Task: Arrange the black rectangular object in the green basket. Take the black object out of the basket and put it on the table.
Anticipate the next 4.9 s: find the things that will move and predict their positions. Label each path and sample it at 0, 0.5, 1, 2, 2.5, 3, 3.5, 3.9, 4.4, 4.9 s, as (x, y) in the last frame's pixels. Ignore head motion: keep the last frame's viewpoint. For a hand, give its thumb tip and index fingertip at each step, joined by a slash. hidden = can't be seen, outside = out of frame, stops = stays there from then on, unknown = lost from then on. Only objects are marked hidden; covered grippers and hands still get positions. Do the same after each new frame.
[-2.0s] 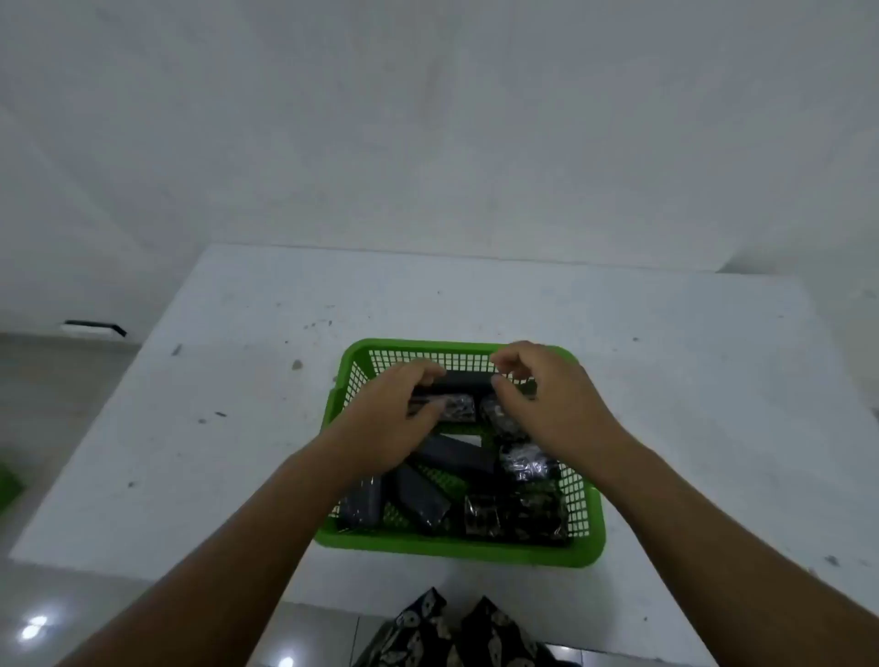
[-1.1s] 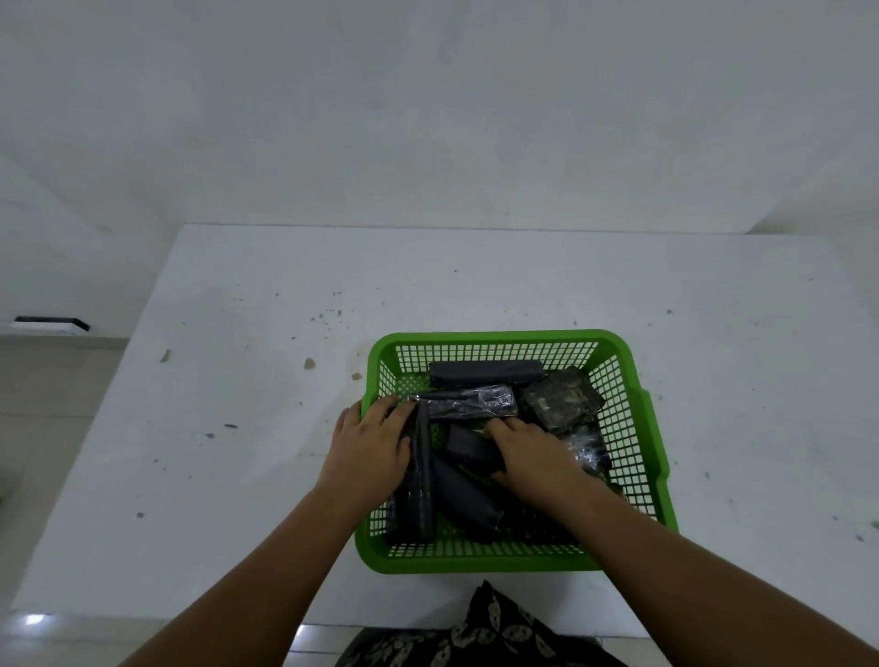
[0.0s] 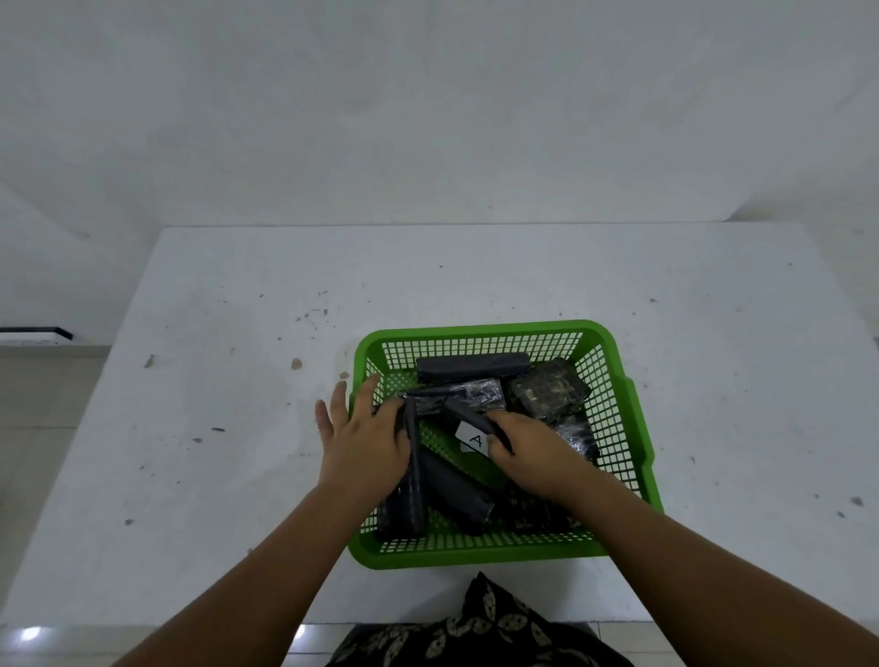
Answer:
black rectangular box with A label: (474, 426) (478, 427) (472, 446) (481, 450) stops
squarish mottled dark package: (548, 389) (548, 389) (548, 389) (536, 385) (541, 389) (654, 323) (658, 415) (678, 422) stops
left hand: (403, 423)/(399, 393) (435, 458)/(424, 443) (391, 418)/(393, 403) (395, 379)/(393, 352) (393, 377)/(393, 360) (459, 391)/(466, 379) (471, 399)/(477, 385) (439, 387)/(436, 376) (427, 418)/(425, 383) (471, 443)/(473, 432)
right hand: (485, 433)/(482, 433) (490, 430)/(482, 420) (488, 439)/(479, 420) (508, 388)/(529, 355) (510, 414)/(540, 352) (617, 340)/(659, 296) (628, 421)/(666, 397) (634, 360)/(639, 342) (514, 422)/(509, 415) (504, 501)/(518, 479)

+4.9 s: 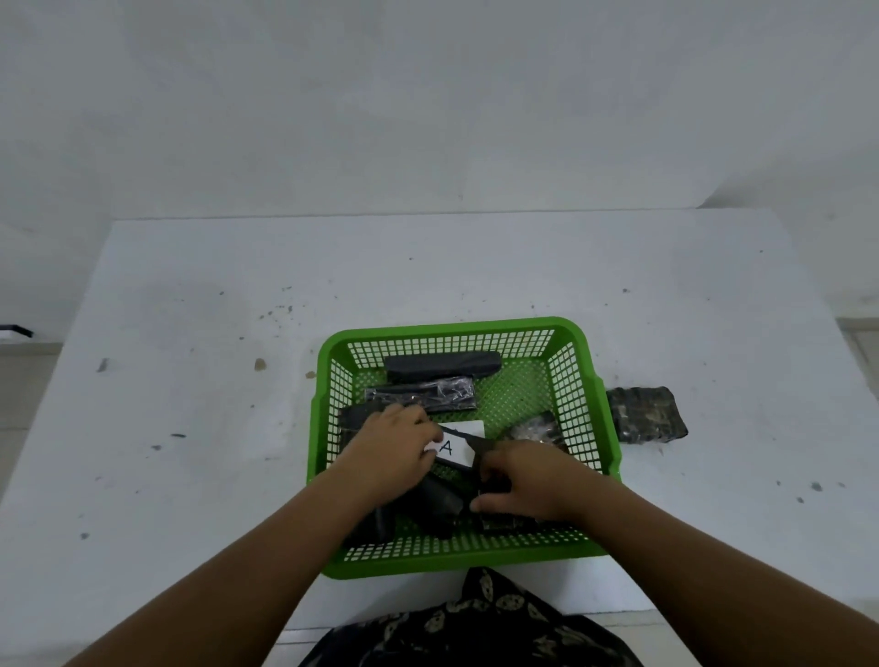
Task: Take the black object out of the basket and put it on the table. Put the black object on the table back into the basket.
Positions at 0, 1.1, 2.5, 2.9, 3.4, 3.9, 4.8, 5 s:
long black wrapped package with A label: (357, 461) (357, 461) (357, 461) (357, 461) (351, 459) (320, 429) (360, 419) (362, 418)
long black wrapped package with A label: (433, 502) (433, 502) (433, 502) (433, 502) (433, 502) (395, 480) (405, 469) (408, 469)
black rectangular box with A label: (453, 448) (462, 447) (451, 448) (444, 452) (516, 466) stops
oblong glossy mottled dark package: (515, 506) (523, 486) (543, 508) stops
left hand: (437, 444)/(441, 432) (443, 469)/(448, 444) (398, 475)/(395, 422) (396, 465)/(390, 409) (396, 467)/(385, 428) (346, 407)/(360, 381) (388, 418)/(376, 366) (385, 412)/(378, 374)
right hand: (470, 502)/(486, 478) (508, 504)/(503, 462) (478, 435)/(476, 415) (458, 472)/(452, 432) (420, 430)/(419, 402) (380, 501)/(368, 453) (420, 508)/(416, 435) (421, 515)/(428, 443)

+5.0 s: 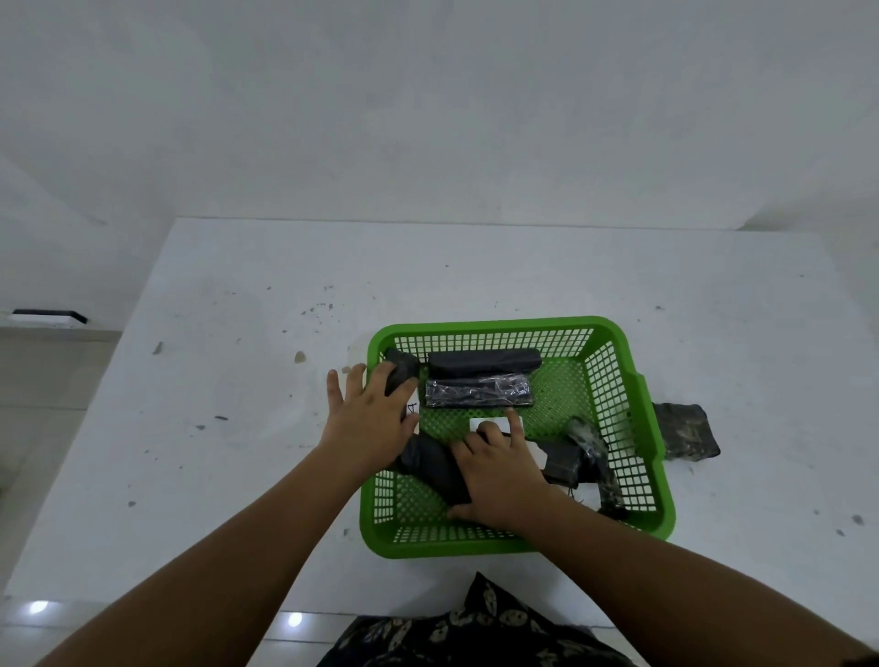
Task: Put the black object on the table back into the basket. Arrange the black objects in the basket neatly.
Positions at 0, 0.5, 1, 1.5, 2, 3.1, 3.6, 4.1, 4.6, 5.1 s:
shiny plastic-wrapped black bar: (478, 391) (478, 391) (478, 391) (478, 391) (478, 391) (480, 370) (532, 352) (508, 421) (485, 420) (486, 421)
long black wrapped package with A label: (402, 406) (406, 412) (416, 427) (418, 430) (412, 426) (422, 398) stops
long black wrapped package with A label: (435, 466) (453, 466) (490, 413) (464, 442) (456, 456) (467, 460) (469, 454) (453, 420) stops
black rectangular box with A label: (549, 459) (549, 459) (549, 459) (549, 459) (549, 459) (549, 459) (549, 459) (549, 459) (549, 459) (549, 413)
left hand: (419, 407)/(413, 371) (415, 403)/(412, 382) (415, 434)/(411, 375) (402, 449)/(406, 392) (410, 401)/(411, 363) (417, 379)/(416, 357) (477, 516)/(480, 435) (450, 478)/(468, 404) (459, 475)/(450, 397) (477, 478)/(484, 408)
right hand: (447, 511)/(456, 442) (473, 492)/(474, 443) (506, 442)/(501, 403) (469, 445)/(477, 441) (465, 450)/(482, 450) (493, 400)/(503, 363) (526, 370)/(527, 367) (510, 407)/(515, 377) (484, 409)/(494, 398) (541, 429)/(539, 406)

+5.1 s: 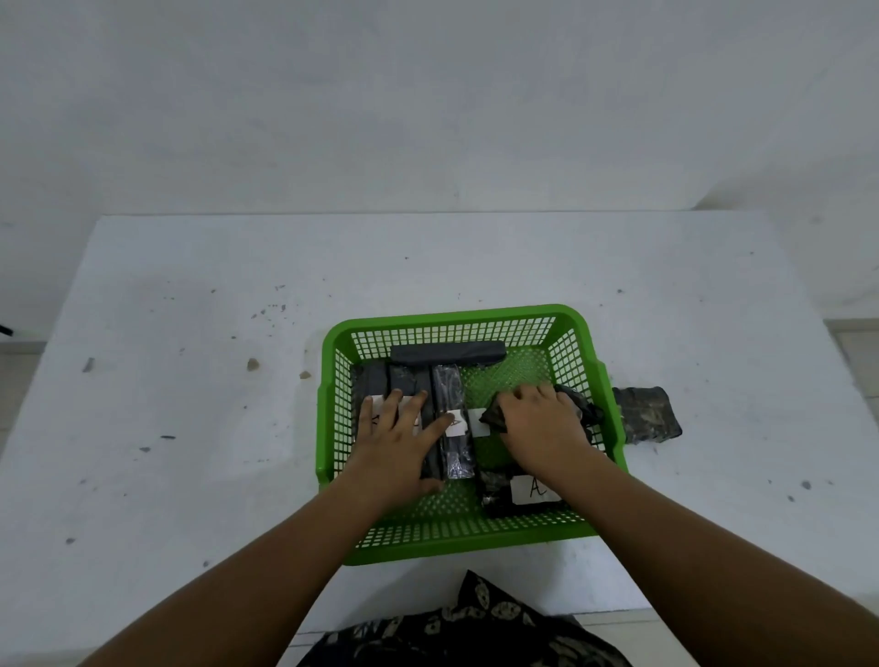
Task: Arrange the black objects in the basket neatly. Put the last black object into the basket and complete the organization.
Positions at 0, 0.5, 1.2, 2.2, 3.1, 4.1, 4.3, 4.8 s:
long matte black bar with yellowish A label: (448, 353) (448, 353) (455, 353) (432, 441) (428, 502) (421, 489) (424, 489) (415, 492)
black rectangular box with A label: (514, 417) (500, 405) (494, 400) (499, 408) (509, 413) (493, 386) (490, 377) (482, 398)
left hand: (447, 479)/(450, 407) (443, 477)/(451, 405) (427, 365)/(426, 339) (399, 461)/(412, 413) (409, 517)/(415, 479) (396, 494)/(395, 481) (411, 495)/(401, 485) (377, 395)/(375, 382)
right hand: (509, 423)/(507, 400) (486, 415)/(498, 388) (486, 405)/(497, 387) (504, 382)/(497, 388) (462, 454)/(461, 451) (494, 408)/(492, 370) (479, 398)/(494, 361) (477, 402)/(485, 389)

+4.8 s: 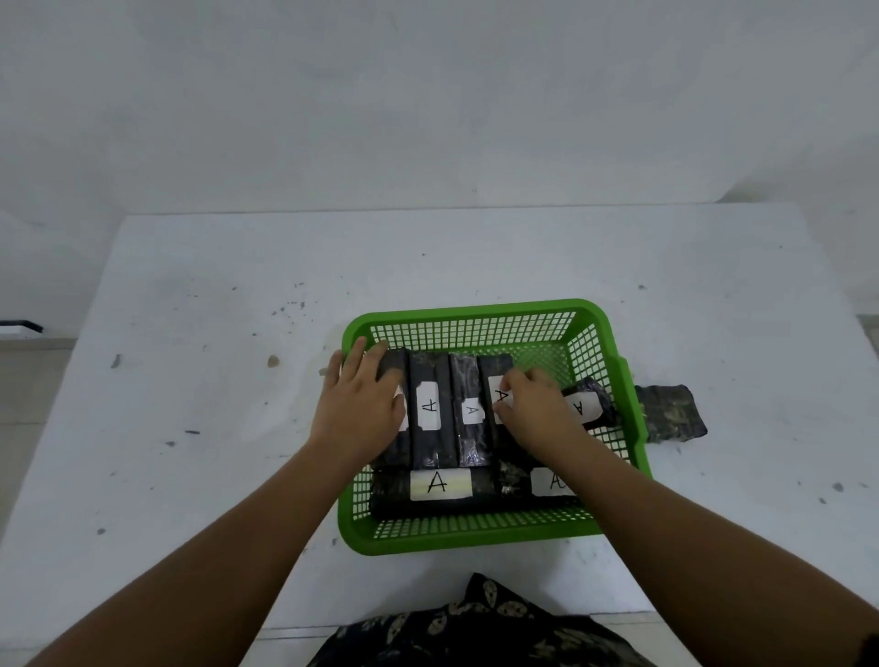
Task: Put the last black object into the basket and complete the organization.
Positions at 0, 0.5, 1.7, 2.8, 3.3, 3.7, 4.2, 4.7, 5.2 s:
squarish mottled dark package: (669, 413) (669, 413) (669, 413) (648, 409) (672, 359) (616, 338) (554, 399) (552, 403) (558, 410)
small shiny black package: (588, 404) (576, 407) (534, 360) (543, 359) stops
left hand: (397, 392)/(395, 379) (384, 387)/(385, 377) (392, 379)/(385, 376) (517, 367)/(521, 313) (513, 354)/(511, 321) (471, 339)/(476, 295) (450, 350)/(451, 299) (392, 383)/(391, 342) (376, 412)/(356, 363)
right hand: (497, 400)/(504, 386) (569, 418)/(553, 378) (556, 384)/(530, 352) (614, 430)/(635, 381) (655, 364)/(655, 350) (629, 321)/(625, 304) (547, 405)/(570, 364) (562, 425)/(557, 394) (585, 401)/(595, 365)

